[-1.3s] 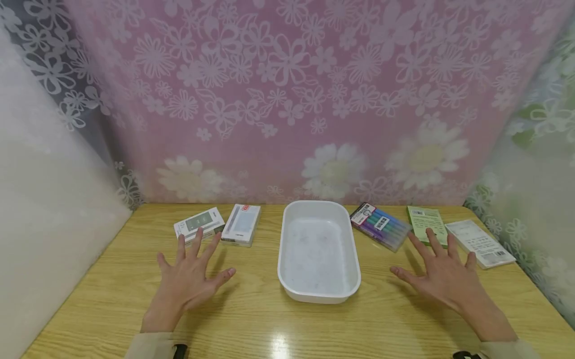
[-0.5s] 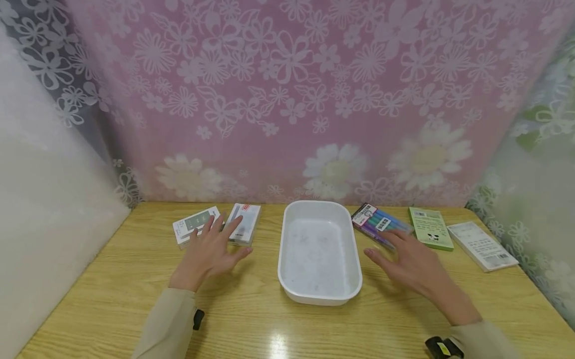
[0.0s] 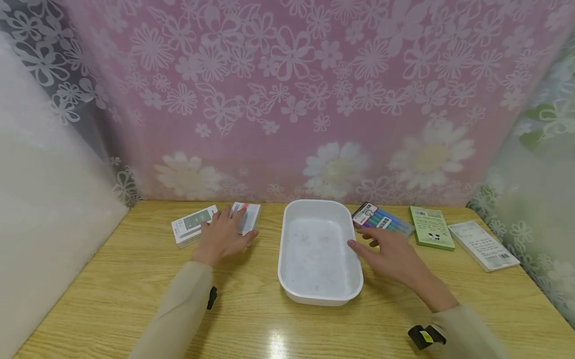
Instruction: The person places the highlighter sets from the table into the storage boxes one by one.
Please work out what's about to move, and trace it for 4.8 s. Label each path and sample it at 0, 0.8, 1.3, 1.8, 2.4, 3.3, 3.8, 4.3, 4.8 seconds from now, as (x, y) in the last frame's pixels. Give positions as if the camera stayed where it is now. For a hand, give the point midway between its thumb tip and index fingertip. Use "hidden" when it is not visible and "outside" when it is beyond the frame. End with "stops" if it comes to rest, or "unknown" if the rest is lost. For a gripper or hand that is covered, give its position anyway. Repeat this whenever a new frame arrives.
white and pale blue box with red sticker: (243, 220) (250, 236) (249, 238) (248, 237) (248, 229) (271, 232) (293, 235) (308, 242) (318, 252)
left hand: (257, 217) (263, 234) (266, 238) (264, 237) (264, 231) (286, 238) (304, 244) (318, 251) (330, 259)

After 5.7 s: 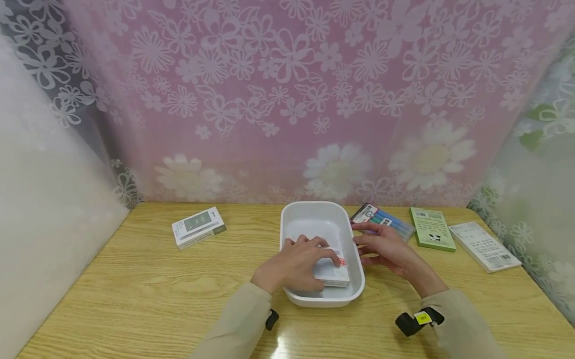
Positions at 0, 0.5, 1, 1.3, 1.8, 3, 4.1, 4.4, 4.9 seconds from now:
left hand: (336, 275) (336, 278) (336, 278) (338, 273) (332, 259) (285, 234) (243, 223) (234, 222) (228, 222)

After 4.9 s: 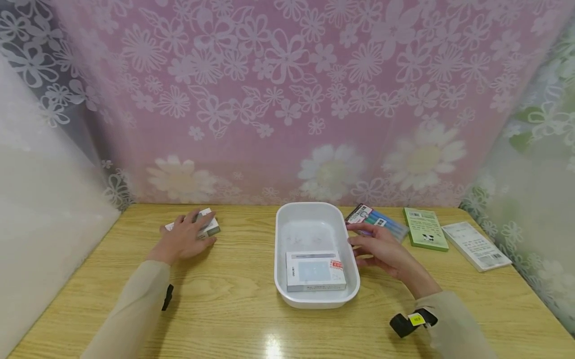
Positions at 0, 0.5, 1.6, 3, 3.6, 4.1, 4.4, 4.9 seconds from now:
white box with dark green panel: (193, 227) (197, 234) (223, 222) (288, 207) (306, 209) (310, 217) (311, 219) (311, 223)
left hand: (222, 224) (223, 228) (248, 222) (309, 211) (327, 215) (332, 222) (333, 224) (335, 227)

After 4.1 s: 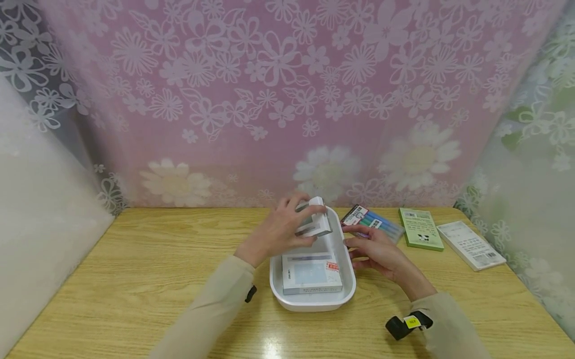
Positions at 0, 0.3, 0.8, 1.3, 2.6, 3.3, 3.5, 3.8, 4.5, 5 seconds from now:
white box with dark green panel: (305, 219) (306, 221) (306, 225) (305, 227) (307, 238) stops
left hand: (327, 224) (328, 226) (330, 229) (327, 228) (330, 241) (308, 228) (294, 226) (281, 231) (279, 239) (279, 238)

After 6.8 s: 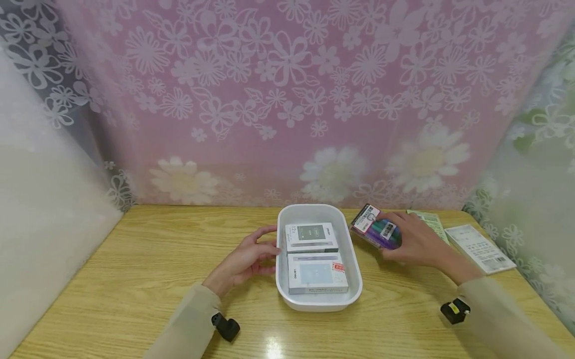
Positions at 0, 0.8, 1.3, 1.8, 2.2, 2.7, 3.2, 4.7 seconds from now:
clear pack of colored highlighters: (383, 231) (373, 233) (359, 234) (339, 241) (328, 246) (321, 253) (316, 261) (315, 267)
right hand: (384, 235) (376, 238) (363, 241) (345, 250) (334, 254) (327, 260) (321, 269) (319, 273)

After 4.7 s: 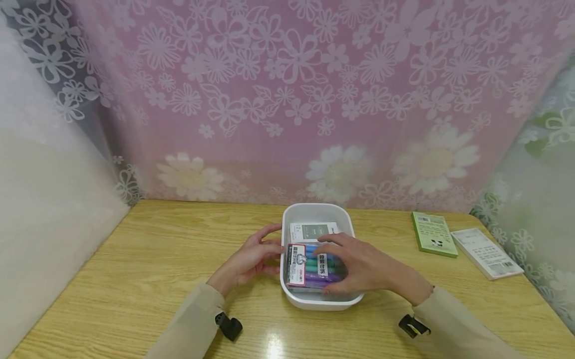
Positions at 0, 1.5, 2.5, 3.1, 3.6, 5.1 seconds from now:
green box with panda picture: (434, 233) (434, 233) (434, 233) (431, 228) (427, 231) (412, 233)
right hand: (324, 272) (375, 232) (403, 230) (420, 232) (419, 233) (412, 241)

